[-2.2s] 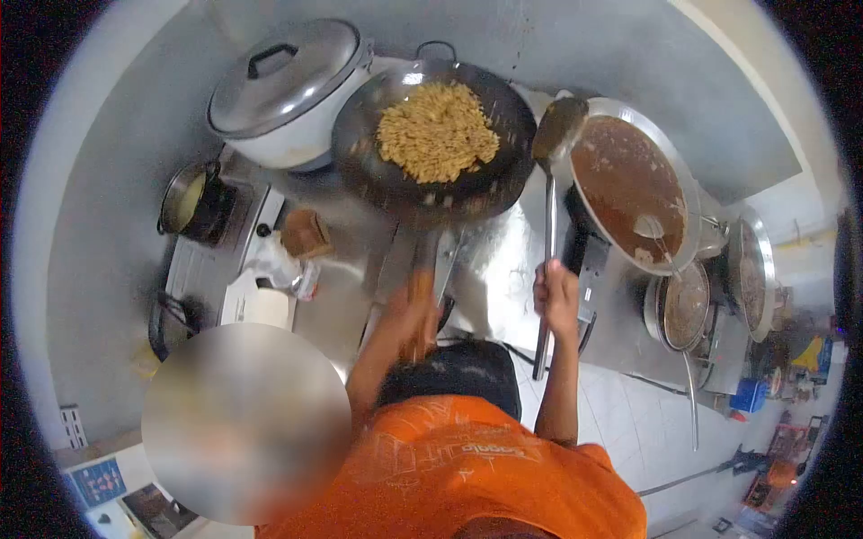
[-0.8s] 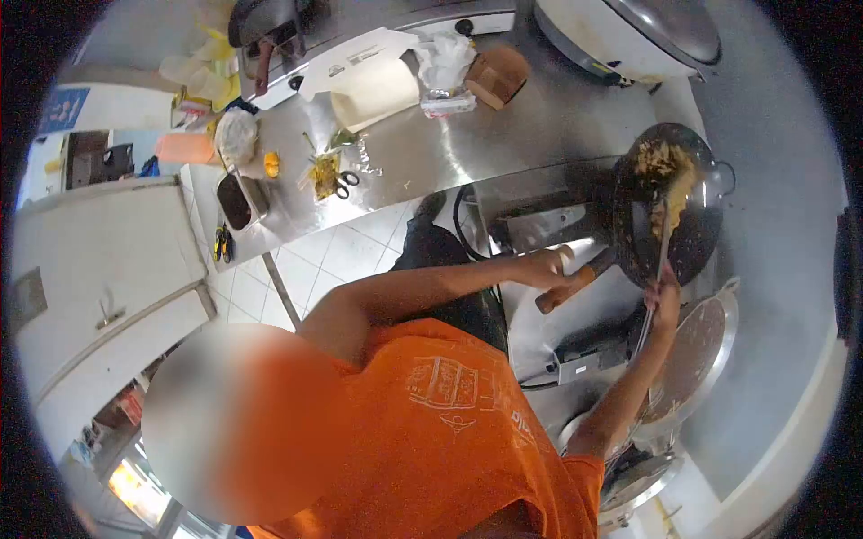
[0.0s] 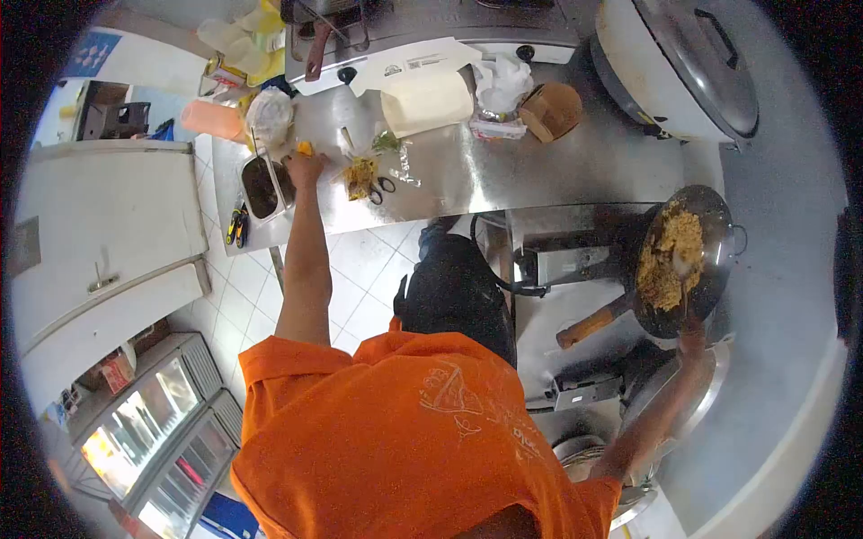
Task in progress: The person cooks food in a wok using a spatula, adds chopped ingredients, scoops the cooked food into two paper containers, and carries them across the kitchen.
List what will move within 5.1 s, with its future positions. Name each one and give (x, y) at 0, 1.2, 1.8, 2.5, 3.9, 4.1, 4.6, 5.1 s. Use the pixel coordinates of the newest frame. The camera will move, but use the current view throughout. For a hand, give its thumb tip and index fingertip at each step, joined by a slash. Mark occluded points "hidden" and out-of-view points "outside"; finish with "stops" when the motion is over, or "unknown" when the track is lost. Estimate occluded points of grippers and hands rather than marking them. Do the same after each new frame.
long metal spatula: (685, 303) (689, 340) (676, 334) (676, 306) (675, 308) (667, 318) (674, 313) (665, 307)
white paper takeaway box: (423, 94) (423, 94) (423, 94) (423, 94) (424, 94) (422, 97) (482, 149) (523, 144)
small plastic packet of yellow ingredient: (303, 148) (672, 223) (697, 269) (610, 184) hidden (353, 123) stops
left hand: (316, 155)/(292, 147) (653, 238)/(667, 206) (720, 267)/(722, 263) (622, 195)/(623, 184) (388, 113)/(379, 114) (390, 121)/(384, 122) (454, 152)/(440, 149) (270, 225)/(265, 227)
right hand: (678, 330)/(685, 313) (694, 340)/(697, 335) (678, 336)/(676, 333) (660, 329)/(663, 321) (678, 321)/(670, 341) (665, 324)/(665, 342) (673, 321)/(666, 337) (666, 311)/(664, 330)

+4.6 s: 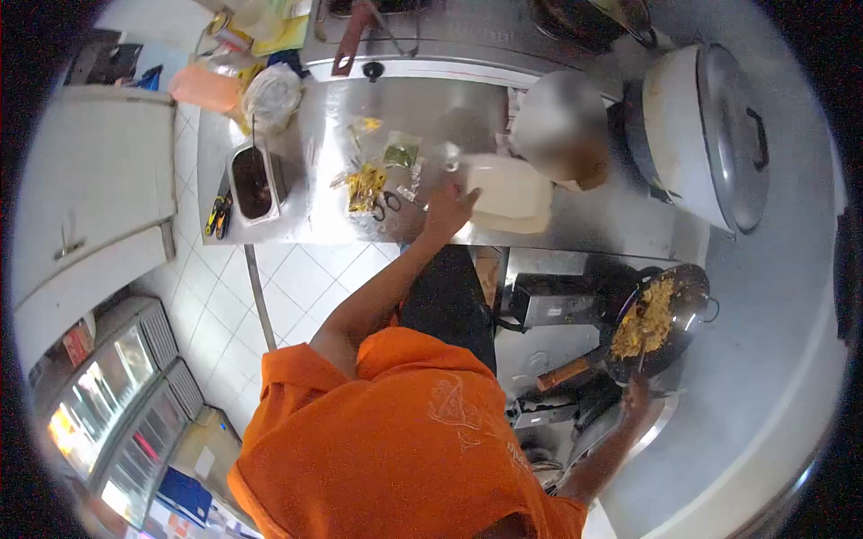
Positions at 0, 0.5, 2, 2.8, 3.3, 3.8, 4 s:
long metal spatula: (639, 367) (633, 363) (647, 362) (628, 359) (643, 370) (648, 407) (641, 374)
white paper takeaway box: (502, 189) (547, 200) stops
small plastic packet of yellow ingredient: hidden hidden (202, 176) (675, 317) (682, 329) (685, 329) (682, 338)
left hand: (476, 190)/(462, 181) (260, 228)/(253, 226) (209, 173)/(205, 168) (672, 330)/(679, 307) (687, 328)/(687, 322) (693, 324)/(696, 322) (696, 336)/(697, 332)
right hand: (637, 374)/(628, 385) (634, 367)/(628, 382) (649, 372)/(651, 375) (623, 360)/(622, 358) (632, 383)/(635, 377) (646, 393)/(651, 388) (640, 381)/(640, 376)

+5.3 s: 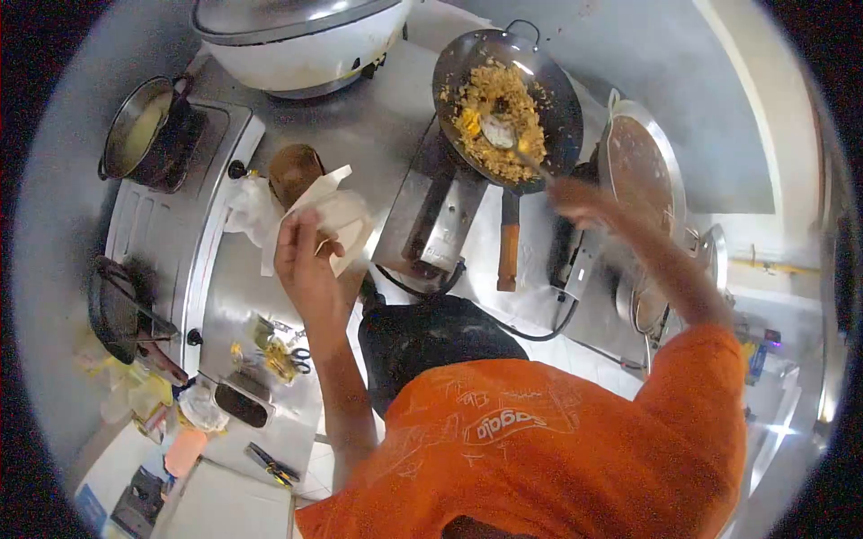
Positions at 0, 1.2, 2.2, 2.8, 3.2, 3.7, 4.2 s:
long metal spatula: (542, 172) (543, 179) (548, 160) (606, 126) (552, 155) (563, 156) (559, 141)
left hand: (313, 205)/(313, 199) (293, 411)/(288, 399) (293, 440)/(294, 444) (527, 240)/(520, 238) (523, 242)/(519, 243) stops
right hand: (556, 171)/(550, 172) (548, 176)/(549, 175) (544, 169)/(555, 176) (622, 134)/(616, 128) (567, 166)/(558, 169) (554, 186)/(557, 190) (560, 170)/(569, 179)

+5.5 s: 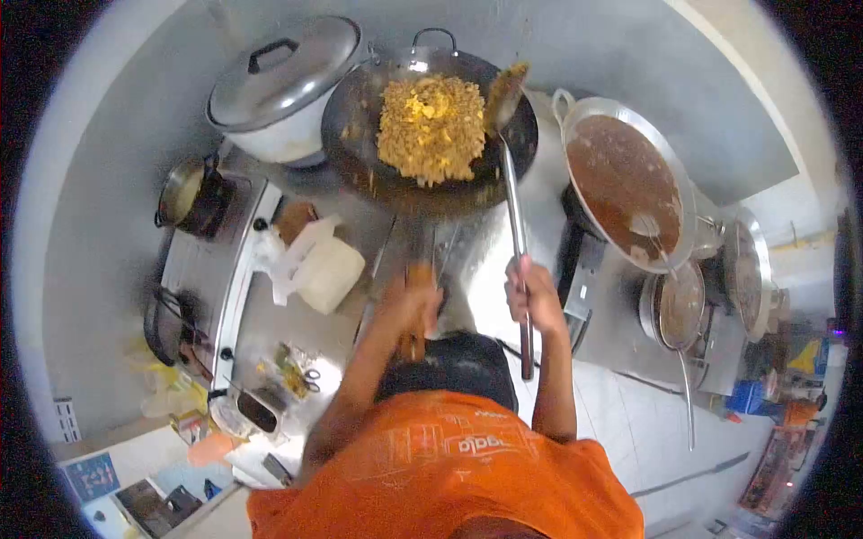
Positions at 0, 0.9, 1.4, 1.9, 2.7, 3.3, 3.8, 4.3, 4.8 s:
black wok with wooden handle: (430, 132) (436, 141) (437, 129) (451, 152) (464, 141) stops
long metal spatula: (512, 195) (572, 175) (554, 171) (559, 165) (488, 162) (502, 187) (507, 162) (489, 156) (521, 137)
left hand: (435, 288)/(427, 295) (439, 247)/(430, 262) (445, 270)/(442, 270) (450, 280)/(451, 282) (470, 260)/(468, 263) (475, 258)/(470, 266) (295, 358)/(286, 369) (293, 348)/(277, 358) (274, 357)/(253, 366)
right hand: (528, 255)/(518, 286) (581, 234)/(572, 252) (569, 236)/(560, 252) (581, 212)/(582, 223) (506, 176)/(501, 193) (526, 202)/(531, 203) (516, 187)/(524, 191) (505, 169)/(516, 170) (538, 137)/(545, 131)

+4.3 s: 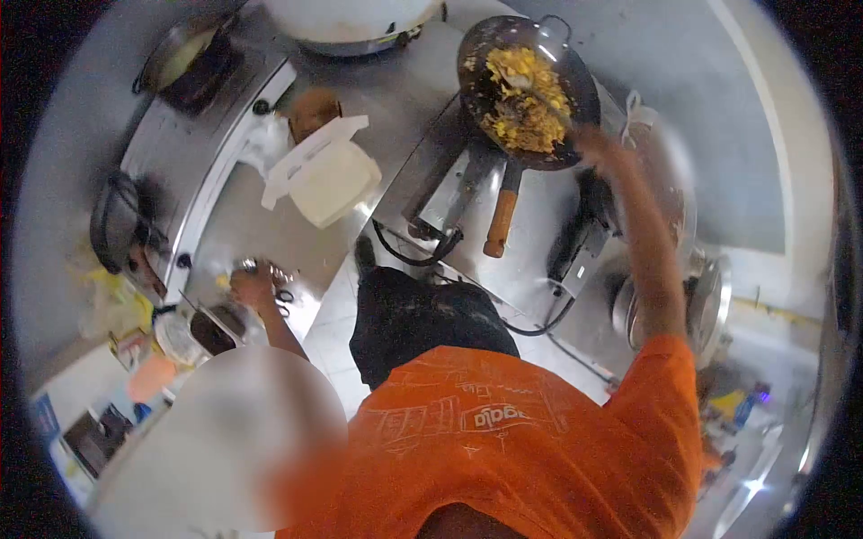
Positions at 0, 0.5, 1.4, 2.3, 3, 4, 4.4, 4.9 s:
long metal spatula: (560, 119) (598, 117) (549, 134) (577, 141) (621, 174) (616, 163) (639, 140) (582, 147)
clear packet of chopped green herbs: (251, 269) (239, 279) (217, 194) (529, 56) (552, 62) (559, 65) (560, 65) (579, 51)
left hand: (265, 262)/(244, 271) (238, 270)/(212, 279) (192, 210)/(210, 184) (532, 63)/(528, 48) (548, 60)/(560, 55) (560, 60)/(567, 53) (561, 57)/(571, 53) (582, 47)/(585, 42)
right hand: (573, 138)/(578, 143) (616, 126)/(622, 123) (560, 146)/(556, 145) (577, 157)/(580, 151) (602, 162)/(601, 159) (601, 156)/(602, 150) (629, 142)/(629, 135) (586, 171)/(581, 154)

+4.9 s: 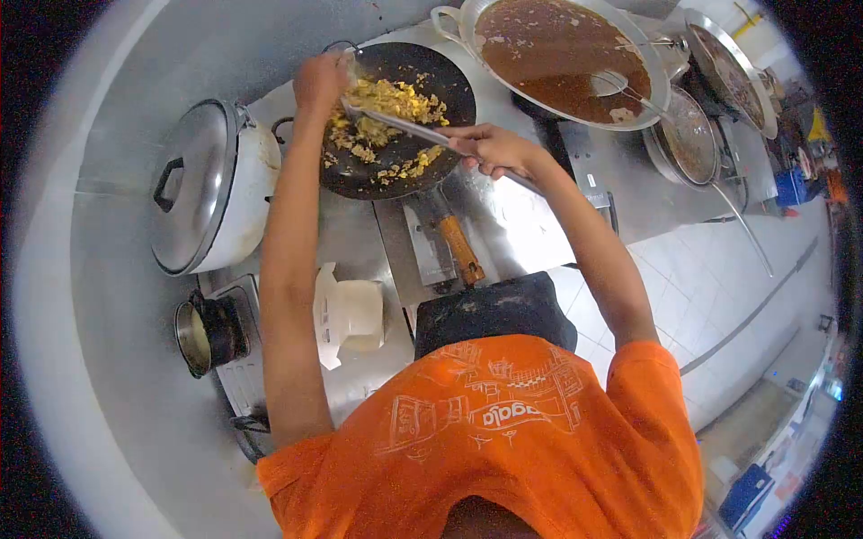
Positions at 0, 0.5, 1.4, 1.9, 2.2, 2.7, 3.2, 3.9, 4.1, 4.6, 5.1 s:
long metal spatula: (434, 136) (464, 124) (478, 69) (449, 80) (433, 130) (455, 119) (469, 123) (465, 110) (421, 107) (453, 127) (427, 112)
clear packet of chopped green herbs: (348, 67) (363, 87) (357, 77) (350, 80) (348, 79) (339, 92) (289, 208) (328, 413) stops
left hand: (344, 64)/(341, 56) (355, 80)/(356, 73) (345, 78)/(345, 71) (342, 84)/(339, 80) (339, 91)/(335, 91) (329, 111)/(329, 99) (301, 208)/(287, 197) (335, 399)/(322, 402) (418, 291)/(414, 272) (468, 243)/(464, 243) (456, 246)/(457, 242)
right hand: (458, 152)/(445, 138) (460, 134)/(462, 125) (462, 87)/(462, 77) (446, 88)/(442, 83) (439, 137)/(432, 133) (475, 139)/(460, 126) (482, 119)/(467, 112) (435, 100)/(451, 84) (443, 100)/(451, 96) (459, 115)/(462, 113) (442, 120)/(428, 108)

